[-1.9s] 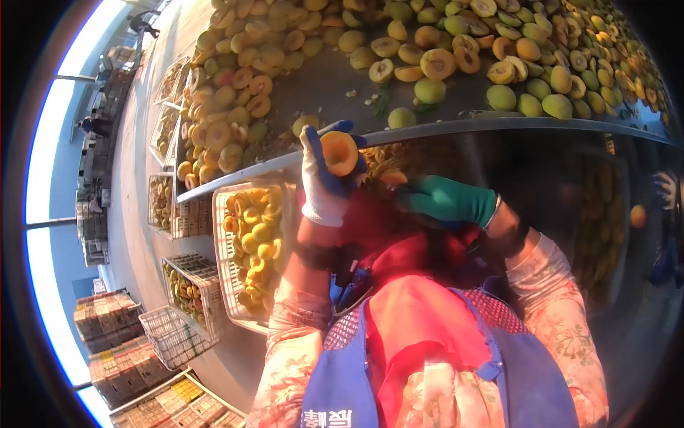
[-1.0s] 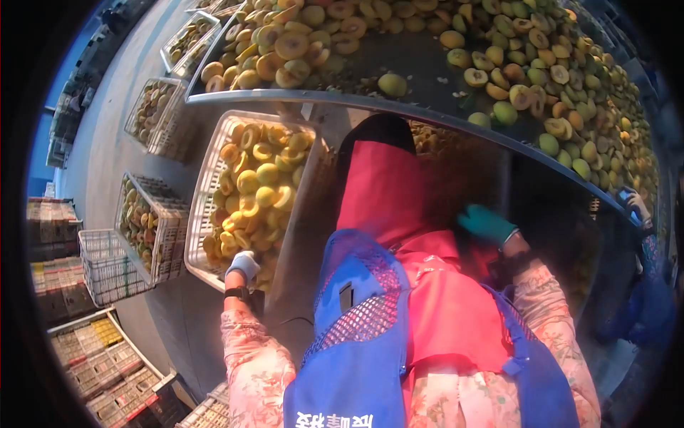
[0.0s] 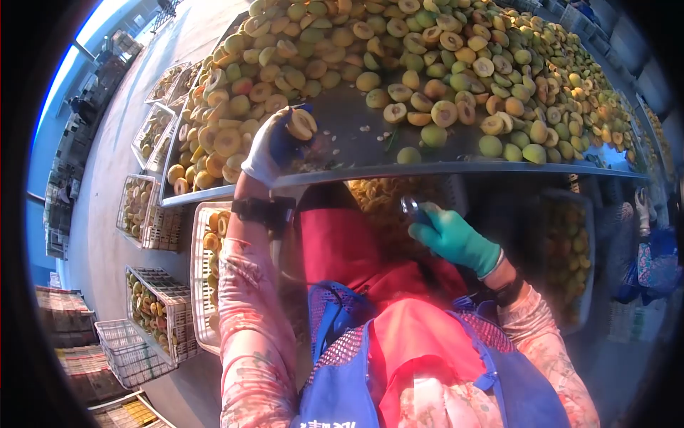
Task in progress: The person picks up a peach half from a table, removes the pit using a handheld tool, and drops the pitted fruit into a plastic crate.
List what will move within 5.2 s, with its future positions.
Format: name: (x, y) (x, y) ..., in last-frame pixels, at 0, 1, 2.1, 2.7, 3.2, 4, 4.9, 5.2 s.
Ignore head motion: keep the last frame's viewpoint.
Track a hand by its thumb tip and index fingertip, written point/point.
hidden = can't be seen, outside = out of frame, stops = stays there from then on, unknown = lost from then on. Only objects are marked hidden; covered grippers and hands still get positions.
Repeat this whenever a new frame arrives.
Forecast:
blue-handled pitting tool: (411, 209) (415, 219) (410, 237) (404, 238) (406, 241) (406, 240) (422, 200) (422, 205)
peach half: (301, 124) (380, 209) (387, 208) (381, 211) (391, 220) hidden hidden hidden
peach half: (408, 156) (408, 156) (408, 156) (408, 156) (408, 156) (408, 156) (405, 194) (408, 200)
left hand: (284, 112)/(306, 112) (387, 197)/(391, 181) (390, 203)/(402, 193) (385, 211)/(394, 197) (386, 214)/(412, 204) (365, 166)/(359, 144) (407, 167)/(426, 176) (408, 176)/(423, 180)
right hand: (413, 230)/(416, 214) (402, 232)/(407, 221) (403, 251)/(401, 264) (398, 257)/(397, 269) (405, 250)/(401, 270) (409, 254)/(414, 247) (417, 222)/(427, 208) (414, 228)/(424, 214)

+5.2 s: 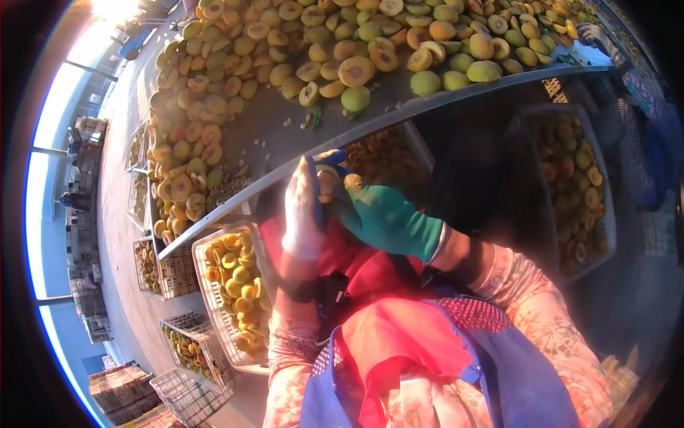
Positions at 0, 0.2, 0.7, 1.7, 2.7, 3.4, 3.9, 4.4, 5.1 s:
blue-handled pitting tool: (338, 184) (341, 191) (337, 200) (366, 178) (347, 202) (362, 205) (361, 208) (347, 216) (334, 224)
peach half: (356, 71) (356, 71) (356, 71) (356, 71) (341, 197) (348, 219) (347, 214) (335, 198) (307, 208)
left hand: (302, 162)/(332, 156) (306, 165)/(337, 164) (296, 173)/(335, 166) (366, 70)/(349, 47) (329, 165)/(360, 183) (345, 199)/(361, 197) (331, 178)/(358, 185) (322, 200)/(327, 175) (277, 199)/(306, 186)
right hand: (334, 212)/(346, 191) (339, 223)/(339, 202) (338, 214)/(341, 236) (366, 200)/(373, 197) (356, 223)/(364, 197) (373, 234)/(370, 215) (362, 232)/(361, 214) (340, 230)/(347, 241) (340, 227)/(342, 250)

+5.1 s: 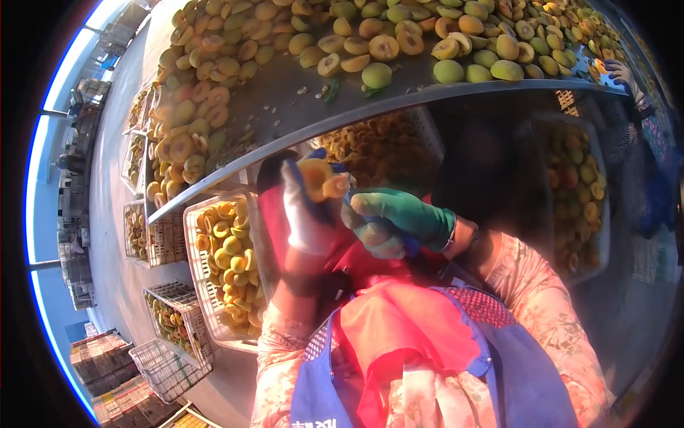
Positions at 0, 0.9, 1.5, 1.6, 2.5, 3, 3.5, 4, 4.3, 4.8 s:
blue-handled pitting tool: (348, 195) (366, 188) (379, 147) (376, 150) (360, 189) (356, 197) (362, 191) (369, 204) (380, 194) (372, 151)
peach half: (355, 63) (362, 57) (356, 161) (355, 167) (350, 181) (353, 181) (260, 210) hidden hidden hidden
peach half: (376, 75) (376, 75) (376, 75) (376, 75) (376, 75) (376, 75) (376, 75) (376, 75) (382, 76) (350, 144)
left hand: (286, 164)/(318, 155) (360, 71)/(359, 51) (334, 149)/(354, 135) (333, 152)/(356, 147) (322, 167)/(353, 157) (325, 170)/(353, 157) (238, 195)/(256, 183) (318, 107)/(306, 83) (398, 74)/(382, 59) (364, 136)/(362, 120)
right hand: (355, 198)/(353, 223) (371, 204)/(376, 194) (370, 164)/(371, 155) (367, 167)/(373, 147) (355, 214)/(360, 201) (354, 211)/(356, 229) (359, 208)/(362, 226) (374, 220)/(381, 211) (382, 211)/(387, 204) (374, 175)/(378, 159)

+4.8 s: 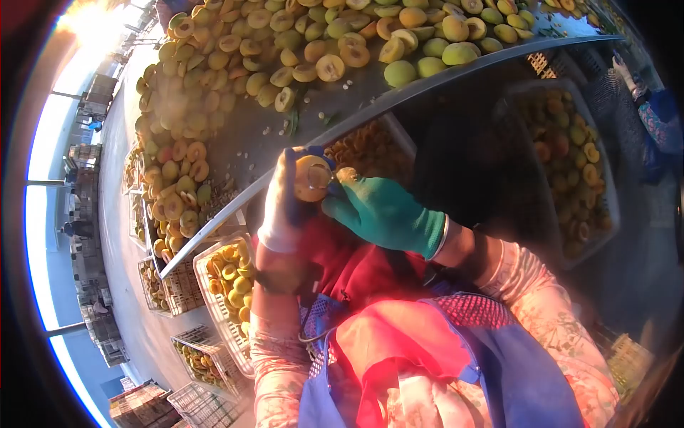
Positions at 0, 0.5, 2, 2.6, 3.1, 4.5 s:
blue-handled pitting tool: (327, 182) (318, 215) (350, 233) (342, 199) (319, 174) (314, 239)
peach half: (311, 178) (309, 196) (234, 290) hidden hidden hidden
peach half: (330, 67) (330, 67) (330, 67) (335, 67) (311, 171) (314, 213)
left hand: (319, 169)/(314, 152) (279, 191)/(296, 174) (217, 279)/(232, 272) (334, 73)/(332, 42) (296, 151)/(307, 153) (283, 210)/(311, 186)
right hand: (334, 205)/(336, 187) (309, 231)/(317, 231) (358, 240)/(362, 226) (345, 215)/(351, 211) (315, 202)/(326, 185) (316, 238)/(325, 260)

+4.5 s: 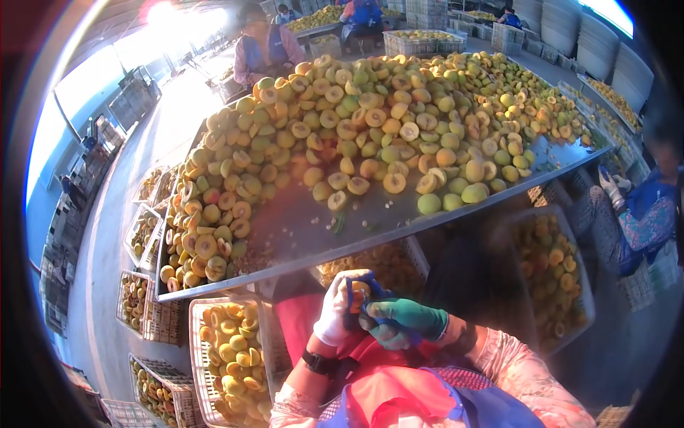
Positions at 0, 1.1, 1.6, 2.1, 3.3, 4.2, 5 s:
blue-handled pitting tool: (366, 309) hidden hidden hidden (360, 291) (353, 304) (354, 307)
left hand: (346, 285)/(363, 274) (391, 120)/(387, 100) (374, 155)/(371, 142) (371, 201)/(353, 187) (352, 290)/(350, 280) (334, 291)/(343, 278) (335, 299)/(348, 278)
right hand: (369, 308)/(368, 326) (365, 313)/(362, 303) (364, 306)/(363, 300) (368, 302)/(371, 300) (364, 307)/(368, 296) (349, 313)/(357, 321) (355, 309)/(355, 326)

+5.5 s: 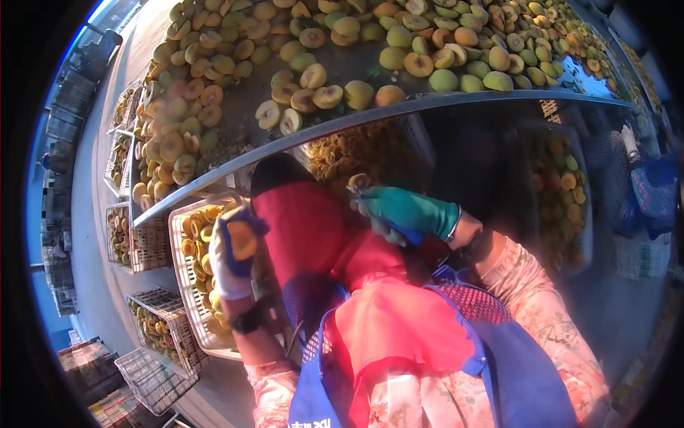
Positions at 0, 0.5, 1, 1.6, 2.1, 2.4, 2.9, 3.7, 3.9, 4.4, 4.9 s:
blue-handled pitting tool: (358, 194) (369, 196) (363, 158) (349, 188) (343, 198) (346, 195) (369, 186) (363, 155) (338, 159) (338, 191) (338, 195)
peach half: (303, 101) (302, 95) (290, 124) (335, 181) (337, 182) (334, 178) (242, 223) hidden hidden hidden hidden
peach half: (291, 121) (291, 121) (291, 121) (291, 121) (291, 121) (291, 121) (291, 121) (289, 113) (319, 150) (330, 184) (331, 179)
left hand: (217, 226)/(240, 211) (310, 106)/(297, 82) (291, 113)/(294, 104) (319, 163)/(337, 155) (334, 177)/(342, 151) (320, 172)/(343, 151) (234, 209)/(234, 193) (300, 106)/(298, 99) (305, 117)/(323, 122) (306, 158)/(337, 157) (305, 161)/(334, 162)
right hand: (361, 210)/(360, 218) (371, 212)/(376, 210) (364, 178)/(364, 168) (341, 206)/(343, 187) (339, 202)/(328, 189) (348, 195)/(348, 226) (369, 197)/(371, 211) (363, 175)/(368, 162) (337, 182)/(347, 159) (337, 210)/(348, 192) (337, 209)/(341, 218)

